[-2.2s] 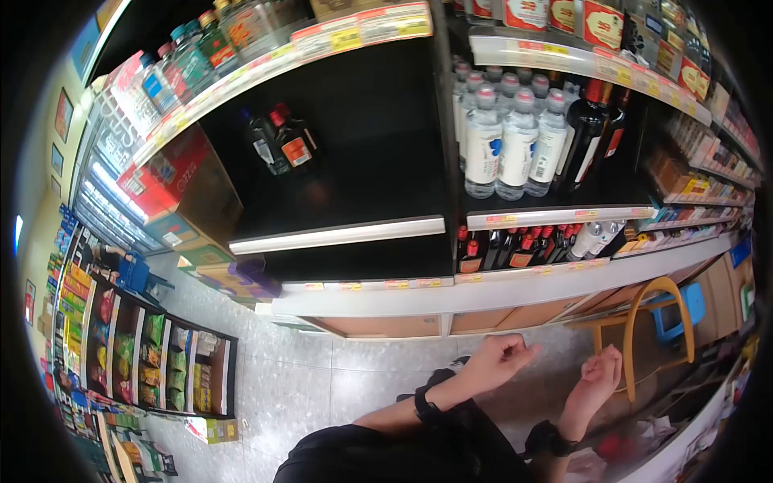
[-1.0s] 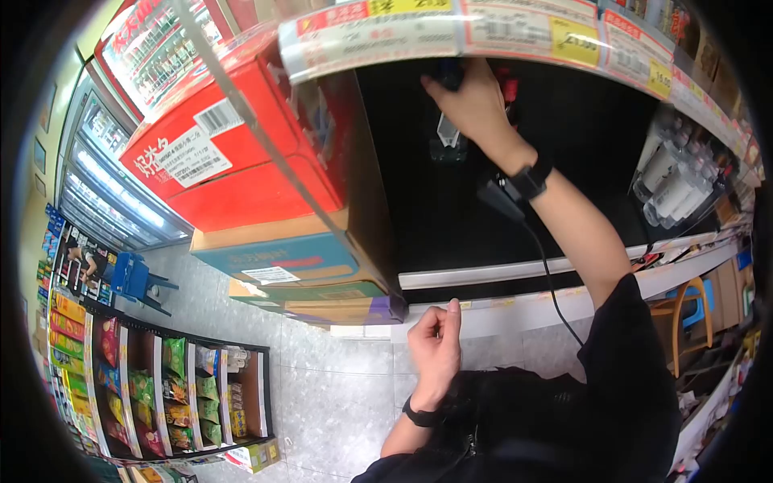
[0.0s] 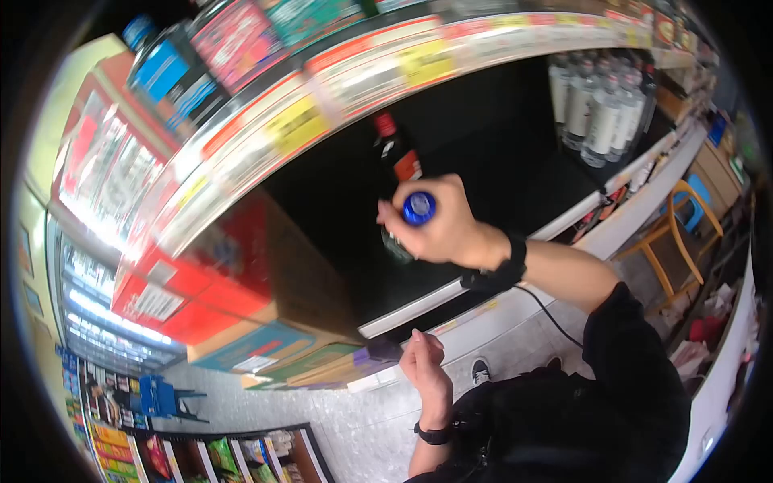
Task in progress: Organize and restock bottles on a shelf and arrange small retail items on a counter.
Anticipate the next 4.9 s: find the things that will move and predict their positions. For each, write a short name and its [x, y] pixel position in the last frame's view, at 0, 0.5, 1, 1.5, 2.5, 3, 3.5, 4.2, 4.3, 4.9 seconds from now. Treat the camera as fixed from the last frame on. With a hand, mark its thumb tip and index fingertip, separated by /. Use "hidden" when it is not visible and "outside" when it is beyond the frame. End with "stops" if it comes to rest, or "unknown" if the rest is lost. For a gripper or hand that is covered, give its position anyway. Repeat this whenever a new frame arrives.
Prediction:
clear glass liquor bottle with blue cap: [405, 229] [708, 244] [738, 210] [699, 123] [655, 105] stops
left hand: [410, 329]/[436, 348] [614, 270]/[618, 269] [691, 218]/[680, 209] [690, 154]/[672, 130] [669, 130]/[653, 112] [666, 133]/[657, 124] [673, 146]/[671, 141] [702, 228]/[700, 227] [705, 234]/[702, 233] [674, 245]/[670, 243]
right hand: [389, 204]/[403, 215] [712, 238]/[715, 247] [745, 209]/[748, 215] [703, 118]/[707, 121] [647, 83]/[644, 77] [649, 96]/[648, 89] [668, 110]/[670, 101] [708, 211]/[706, 212] [709, 217]/[706, 218] [678, 215]/[675, 216]

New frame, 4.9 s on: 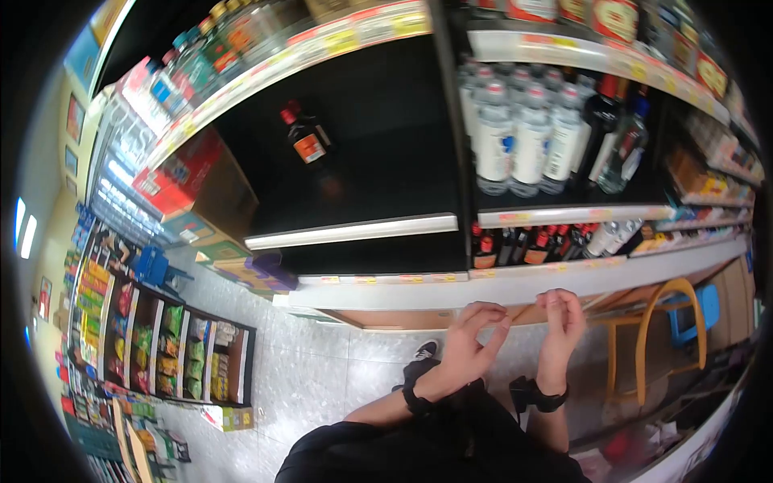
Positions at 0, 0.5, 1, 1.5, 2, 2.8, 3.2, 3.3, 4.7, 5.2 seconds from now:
dark bottle with red cap and orange label: [306, 140] [306, 140] [304, 144] [284, 163] [427, 259] [674, 348] [693, 223] [694, 210] [655, 138] [654, 137]
left hand: [506, 321]/[504, 315] [305, 231]/[308, 231] [265, 223]/[269, 225] [274, 218]/[277, 210] [404, 266]/[416, 243] [630, 324]/[632, 310] [662, 234]/[659, 216] [662, 227]/[661, 208] [674, 172]/[669, 170] [654, 195]/[654, 194]
right hand: [550, 293]/[549, 292] [280, 153]/[286, 138] [285, 118]/[296, 112] [278, 134]/[283, 151] [445, 275]/[445, 301] [696, 375]/[687, 382] [710, 229]/[707, 243] [709, 213]/[706, 226] [646, 94]/[651, 99] [649, 123]/[666, 120]

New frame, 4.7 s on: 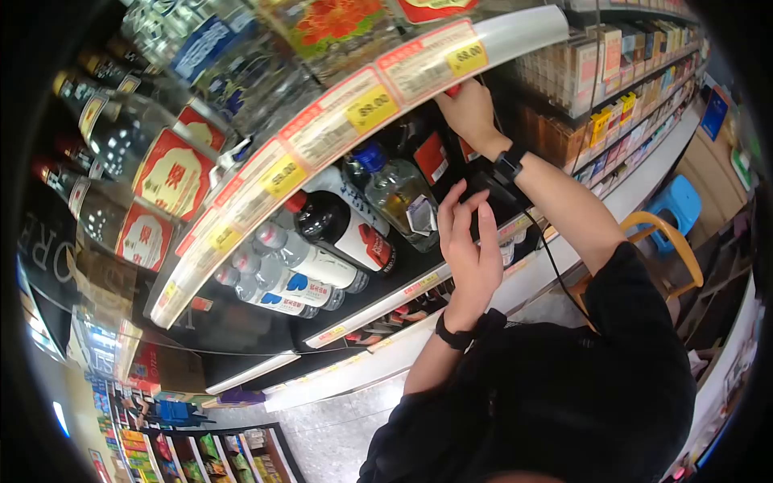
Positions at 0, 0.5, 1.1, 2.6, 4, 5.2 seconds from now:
dark bottle with red cap and orange label: [199, 302] [199, 302] [199, 302] [197, 298] [376, 464] [484, 183]
left hand: [481, 202]/[483, 192] [460, 253]/[464, 247] [458, 361]/[459, 366] [224, 392]/[234, 396] [359, 431]/[382, 441] [447, 259]/[457, 213]
right hand: [423, 83]/[444, 77] [445, 122]/[479, 90] [454, 305]/[462, 288] [174, 295]/[179, 277] outside [466, 147]/[477, 155]

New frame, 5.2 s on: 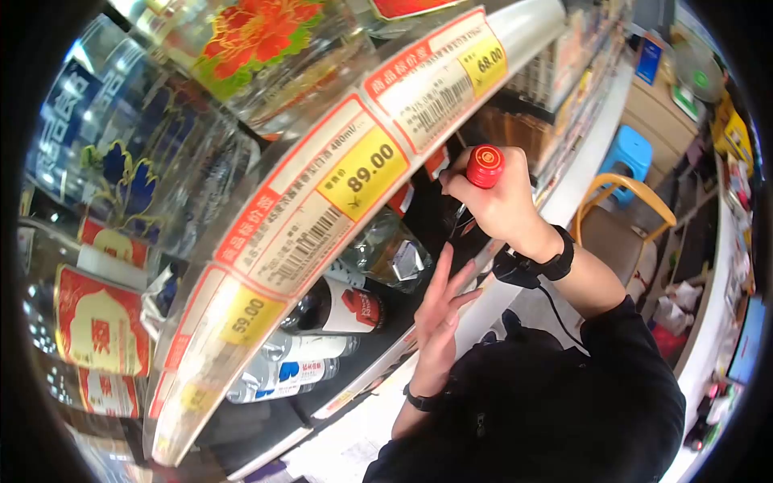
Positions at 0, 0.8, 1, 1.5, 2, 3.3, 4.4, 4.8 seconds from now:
dark bottle with red cap and orange label: [467, 205] [447, 212] [447, 207] [439, 177] [430, 155] [430, 155] hidden hidden
left hand: [458, 309]/[443, 246] [422, 269]/[452, 224] [424, 285]/[465, 247] [443, 329]/[446, 323] [443, 361]/[437, 365] [428, 447]/[425, 449] [360, 477]/[358, 475] outside
right hand: [448, 173]/[459, 179] [399, 159]/[401, 147] [400, 172]/[403, 144] [419, 201]/[422, 141] [429, 198]/[432, 147] [539, 402]/[541, 403] outside outside

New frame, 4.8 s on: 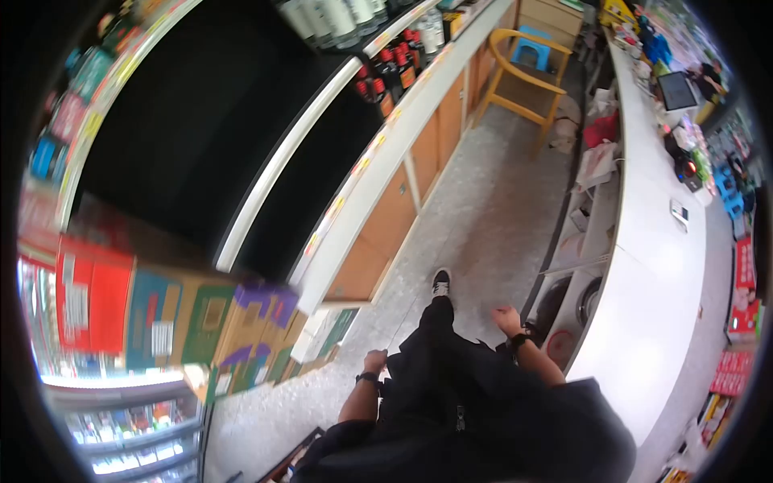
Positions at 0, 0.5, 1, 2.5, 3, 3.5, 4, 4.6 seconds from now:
left hand: [387, 345]/[384, 356] [386, 410]/[385, 415] [376, 463]/[381, 467] outside outside [627, 439]/[626, 444] [658, 384]/[653, 387] [685, 299]/[682, 304]
right hand: [492, 307]/[495, 309] [493, 362]/[493, 365] [435, 424]/[439, 420] [566, 446]/[566, 443] [613, 441]/[616, 438] [671, 386]/[669, 388] [689, 327]/[686, 327] [696, 301]/[696, 304]

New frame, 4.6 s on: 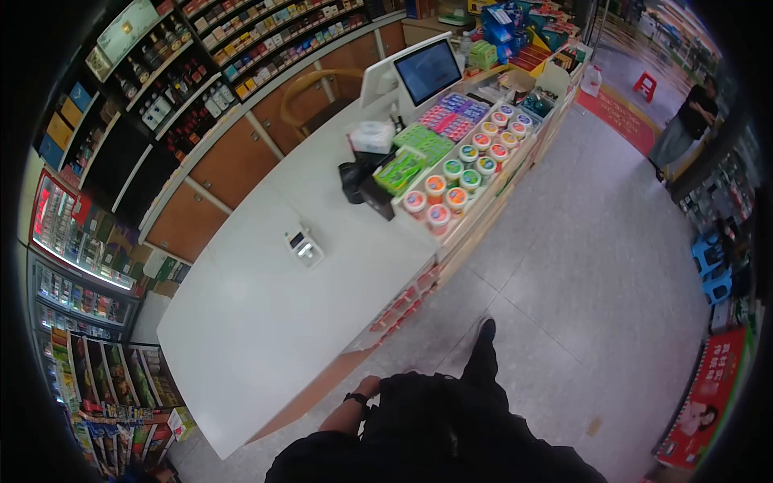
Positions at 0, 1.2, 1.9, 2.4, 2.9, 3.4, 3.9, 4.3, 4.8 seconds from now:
small gum tub with pink and white lid: [415, 203] [415, 203] [415, 203] [415, 203] [416, 196] [411, 170] [387, 157] stops
small gum tub with pink and white lid: [438, 216] [438, 216] [438, 216] [438, 216] [438, 216] [438, 216] [438, 216] [438, 216] [433, 198]
left hand: [386, 384]/[380, 388] [489, 257]/[486, 264] [486, 226]/[489, 240] [426, 201]/[402, 202] [421, 194]/[404, 195] [424, 167]/[400, 166] [397, 157]/[375, 160] [427, 194]/[407, 199] [442, 195]/[422, 188]
right hand: [498, 413]/[498, 416] [560, 197]/[560, 201] [540, 159]/[541, 162] [479, 160]/[466, 158] [413, 187]/[409, 185] [429, 155]/[412, 154] [415, 156]/[394, 147] [439, 161]/[427, 160] [451, 175]/[433, 173]

